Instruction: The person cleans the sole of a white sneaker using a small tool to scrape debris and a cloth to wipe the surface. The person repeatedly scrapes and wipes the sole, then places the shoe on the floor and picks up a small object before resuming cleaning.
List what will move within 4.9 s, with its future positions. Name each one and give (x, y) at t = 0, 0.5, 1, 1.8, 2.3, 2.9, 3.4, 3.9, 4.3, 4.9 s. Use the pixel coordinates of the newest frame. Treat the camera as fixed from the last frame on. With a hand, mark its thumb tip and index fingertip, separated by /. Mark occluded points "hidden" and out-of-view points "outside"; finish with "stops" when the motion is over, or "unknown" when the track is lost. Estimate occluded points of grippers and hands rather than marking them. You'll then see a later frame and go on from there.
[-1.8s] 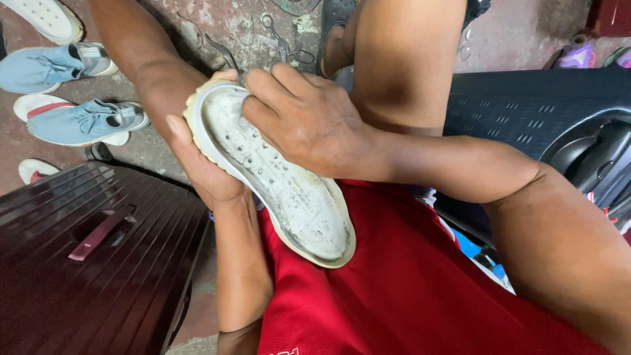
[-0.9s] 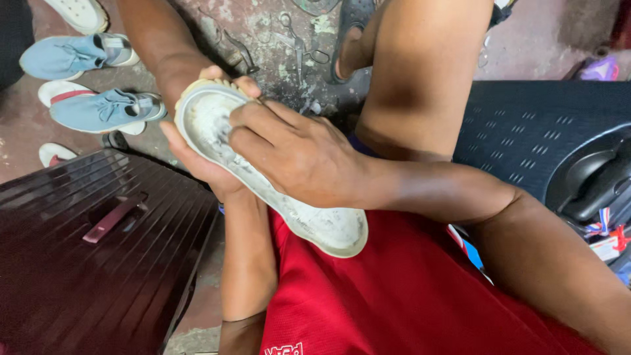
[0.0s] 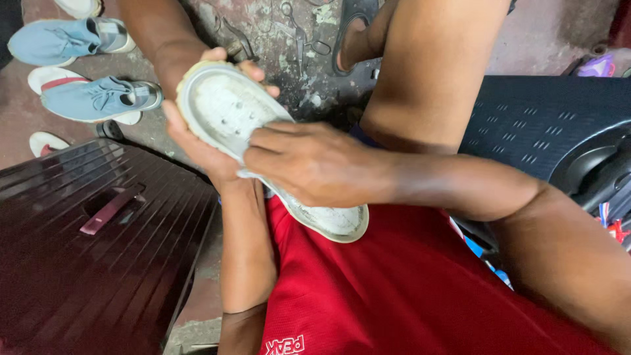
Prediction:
white sneaker sole: (261, 150) (262, 153) (267, 191) (308, 171) (313, 169) (318, 165) (320, 169) (339, 154) (336, 156) (335, 157)
small pale grey cloth: (246, 174) (275, 129) (304, 86) hidden hidden hidden hidden hidden hidden hidden
left hand: (159, 106)/(223, 64) (151, 100)/(210, 67) (173, 115)/(231, 78) (232, 82)/(262, 93) (250, 83)/(245, 72) (265, 84)/(262, 81) (258, 86)/(258, 94) (245, 79)/(248, 101) (286, 68)/(279, 63) (283, 71)/(278, 69)
right hand: (262, 177)/(253, 164) (295, 156)/(286, 145) (300, 51)/(289, 78) (333, 66)/(255, 67) (290, 63)/(267, 74) (285, 64)/(268, 79) (286, 65)/(271, 78) (311, 58)/(286, 69) (314, 62)/(290, 67) (313, 61)/(289, 72)

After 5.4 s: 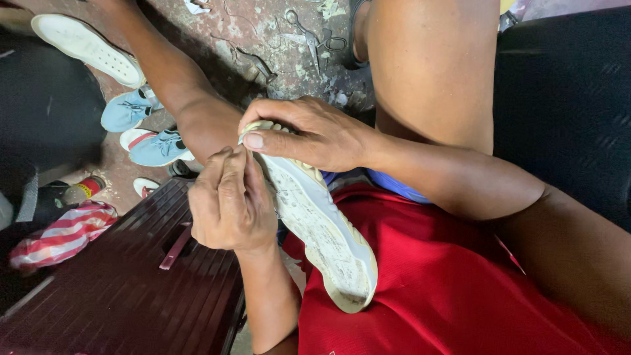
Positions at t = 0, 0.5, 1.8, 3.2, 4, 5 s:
white sneaker sole: (312, 217) (311, 216) (307, 215) (261, 238) (252, 260) (276, 241)
left hand: (240, 139)/(236, 149) (247, 148)/(238, 157) (243, 143)/(232, 128) (167, 221)/(179, 164) (169, 230)/(178, 181) (194, 192)/(212, 157)
right hand: (252, 140)/(250, 139) (249, 142)/(247, 139) (252, 139)/(240, 128) (263, 113)/(244, 108) (227, 206)/(191, 214) (216, 197)/(205, 194)

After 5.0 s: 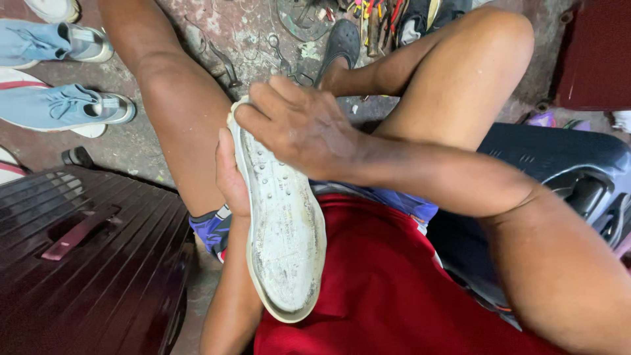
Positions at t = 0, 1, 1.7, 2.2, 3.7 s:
white sneaker sole: (279, 212) (267, 131) (310, 82) (299, 113) (349, 97)
small pale grey cloth: hidden (356, 40) (391, 9) outside (359, 21)
left hand: (216, 130)/(254, 101) (205, 78)/(241, 42) (303, 30)/(297, 22) (307, 75)/(300, 65) (356, 35)/outside
right hand: (262, 133)/(259, 123) (380, 72)/(377, 54) (431, 9)/(438, 10) outside (361, 16)/(358, 20)

